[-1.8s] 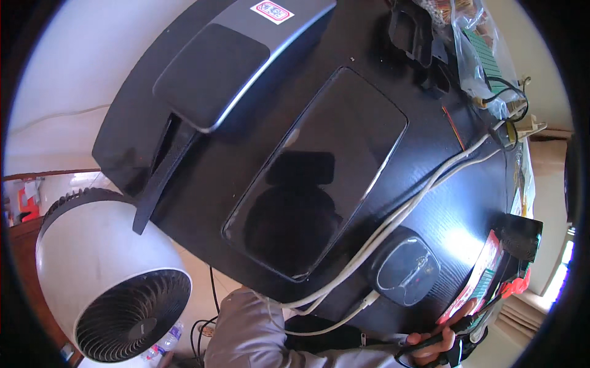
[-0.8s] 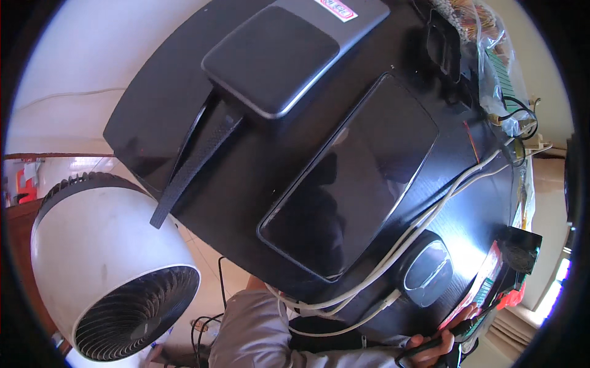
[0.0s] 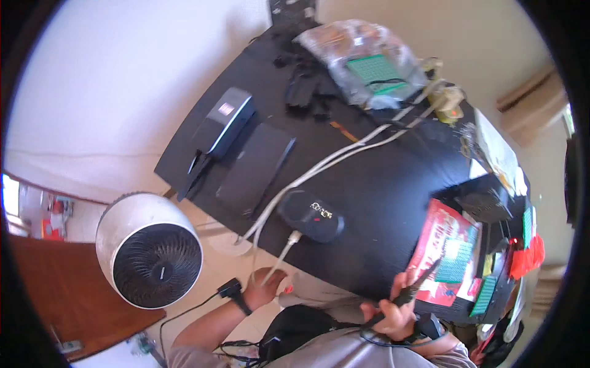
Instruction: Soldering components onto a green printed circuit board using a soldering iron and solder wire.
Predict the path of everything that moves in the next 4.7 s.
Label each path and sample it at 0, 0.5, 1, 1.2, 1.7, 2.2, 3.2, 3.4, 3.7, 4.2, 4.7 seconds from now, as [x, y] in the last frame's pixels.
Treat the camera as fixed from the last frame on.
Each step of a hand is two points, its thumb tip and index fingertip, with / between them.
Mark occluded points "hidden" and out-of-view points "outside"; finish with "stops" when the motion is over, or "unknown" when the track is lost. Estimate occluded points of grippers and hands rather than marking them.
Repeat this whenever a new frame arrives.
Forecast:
black-handled soldering iron: [406, 294] [446, 320] [498, 312] [505, 311] [485, 289] [469, 288] [470, 276] [470, 276] [469, 277] [459, 285] [457, 287]
thin silver solder wire: hidden hidden hidden hidden [468, 261] [446, 251] [446, 250] [445, 250] [445, 250] [454, 244] [445, 253]
left hand: [281, 277]/[283, 276] [257, 310]/[258, 304] unknown
right hand: [366, 308]/[380, 306] [413, 324]/[431, 325] [469, 324]/[488, 316] [478, 338]/[506, 316] [485, 315]/[490, 290] [463, 300]/[476, 290] [464, 286]/[479, 273] [464, 286]/[479, 273] [463, 286]/[478, 274] [449, 300]/[468, 283] [446, 302]/[467, 285]

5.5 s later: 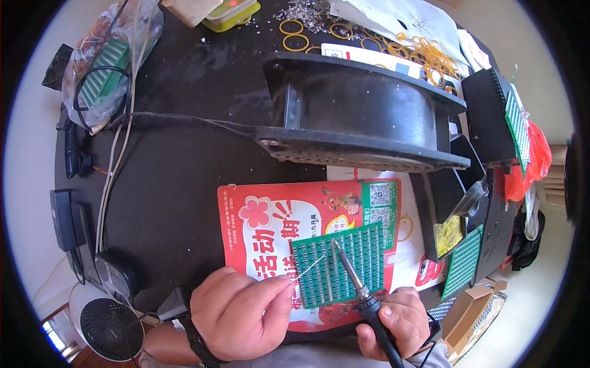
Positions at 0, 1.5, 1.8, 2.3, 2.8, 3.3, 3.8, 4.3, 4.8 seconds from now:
black-handled soldering iron: [369, 306] [368, 312] [368, 313] [367, 315] [367, 319] [367, 319] [366, 321] stops
thin silver solder wire: [311, 267] [317, 273] [317, 273] [318, 272] [317, 274] [318, 275] [320, 278] stops
left hand: [281, 286]/[281, 282] [292, 289]/[293, 281] [294, 289]/[296, 281] [294, 292]/[295, 282] [284, 290]/[288, 285] [288, 292]/[292, 286] [291, 296]/[296, 288] [294, 295]/[300, 287] [292, 296]/[295, 289]
right hand: [354, 330]/[383, 311] [357, 332]/[382, 320] [356, 332]/[381, 320] [356, 333]/[380, 321] [357, 336]/[380, 326] stops

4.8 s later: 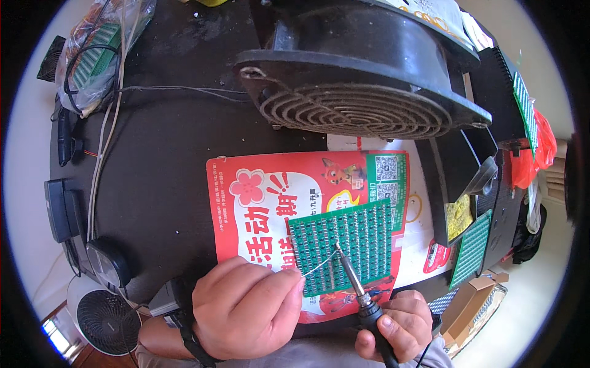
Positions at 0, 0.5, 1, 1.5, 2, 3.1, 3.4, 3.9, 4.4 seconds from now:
black-handled soldering iron: [369, 313] [370, 316] [370, 319] [369, 320] [368, 318] [369, 326] stops
thin silver solder wire: [320, 265] [322, 266] [325, 268] [326, 269] [324, 269] [329, 274] stops
left hand: [290, 283]/[293, 276] [291, 284]/[296, 277] [293, 289]/[298, 278] [293, 288]/[301, 277] [296, 285]/[301, 281] [297, 291]/[306, 283] [299, 291]/[308, 281] [299, 293]/[310, 282] [301, 294]/[314, 282]
right hand: [359, 330]/[385, 320] [361, 332]/[388, 324] [362, 335]/[388, 328] [362, 335]/[386, 329] [362, 336]/[388, 328] [364, 340]/[386, 334] stops

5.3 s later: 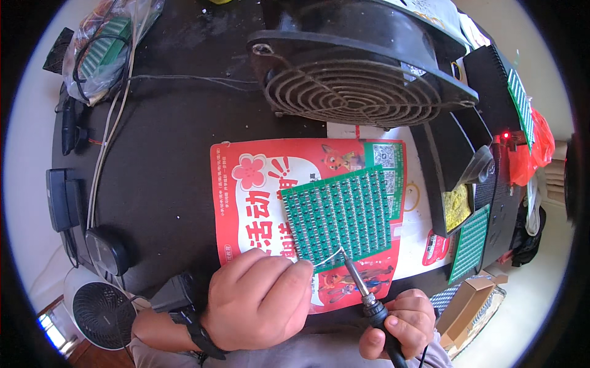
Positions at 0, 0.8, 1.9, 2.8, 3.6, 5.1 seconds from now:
black-handled soldering iron: [374, 311] [371, 311] [372, 317] [373, 320] [375, 322] [401, 312]
thin silver solder wire: [327, 259] [328, 259] [329, 264] [330, 268] [331, 270] hidden
left hand: [296, 275]/[305, 268] [297, 280]/[308, 267] [298, 281]/[306, 270] [299, 281]/[308, 275] [300, 284]/[312, 273] outside
right hand: [366, 328]/[391, 321] [363, 331]/[387, 323] [365, 333]/[388, 327] [368, 336]/[388, 330] [372, 340]/[391, 332] [408, 339]/[419, 319]

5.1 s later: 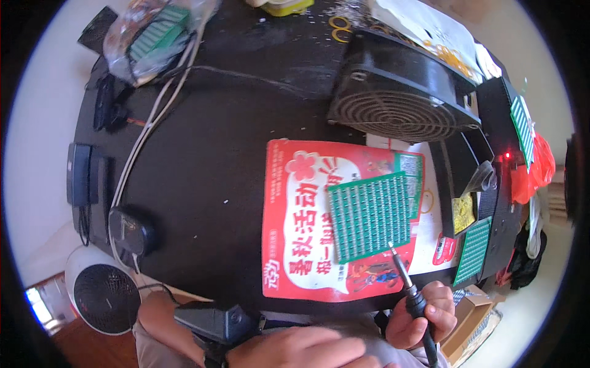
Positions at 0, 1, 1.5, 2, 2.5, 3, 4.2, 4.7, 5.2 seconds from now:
black-handled soldering iron: [415, 302] [480, 208] [461, 260] [401, 255] [395, 253] [395, 253] [393, 255] [394, 255] [391, 260]
thin silver solder wire: hidden [337, 249] [351, 240] [329, 211] [327, 215] [331, 215] [336, 217] [337, 213] [338, 218]
left hand: outside [300, 236]/[297, 236] [299, 248]/[305, 237] [304, 225]/[303, 219] [306, 229]/[308, 219] [311, 226]/[315, 218] [319, 231]/[319, 218] stops
right hand: [421, 327]/[430, 310] [463, 229]/[482, 215] [451, 292]/[478, 265] [400, 285]/[421, 256] [397, 280]/[414, 249] [395, 279]/[411, 251] [395, 278]/[408, 256] [397, 280]/[410, 256] [394, 285]/[407, 262]

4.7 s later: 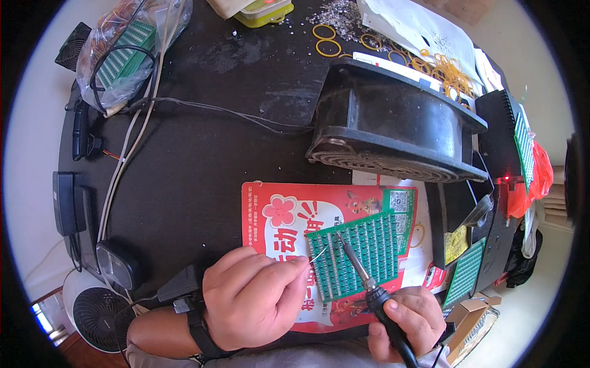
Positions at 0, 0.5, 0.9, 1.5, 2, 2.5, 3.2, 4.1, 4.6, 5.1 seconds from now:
black-handled soldering iron: [377, 297] [374, 302] [374, 305] [373, 304] [373, 306] [374, 311] [378, 314] [377, 313] [379, 316] [381, 319]
thin silver solder wire: [318, 256] [320, 261] [321, 265] [318, 266] [323, 264] [325, 265] [323, 280] [329, 278] [332, 277] [335, 276]
left hand: [301, 272]/[297, 263] [301, 274]/[301, 264] [302, 275]/[303, 272] [301, 279]/[302, 270] [299, 281]/[302, 269] [288, 276]/[290, 267] [299, 290]/[302, 285] [307, 290]/[310, 283] [306, 290]/[314, 281] [308, 292]/[317, 281]
right hand: [379, 320]/[393, 302] [376, 324]/[390, 307] [375, 328]/[391, 310] [374, 328]/[388, 310] [375, 328]/[388, 310] [373, 332]/[389, 313] [377, 335]/[393, 316] [374, 336]/[391, 317] stops

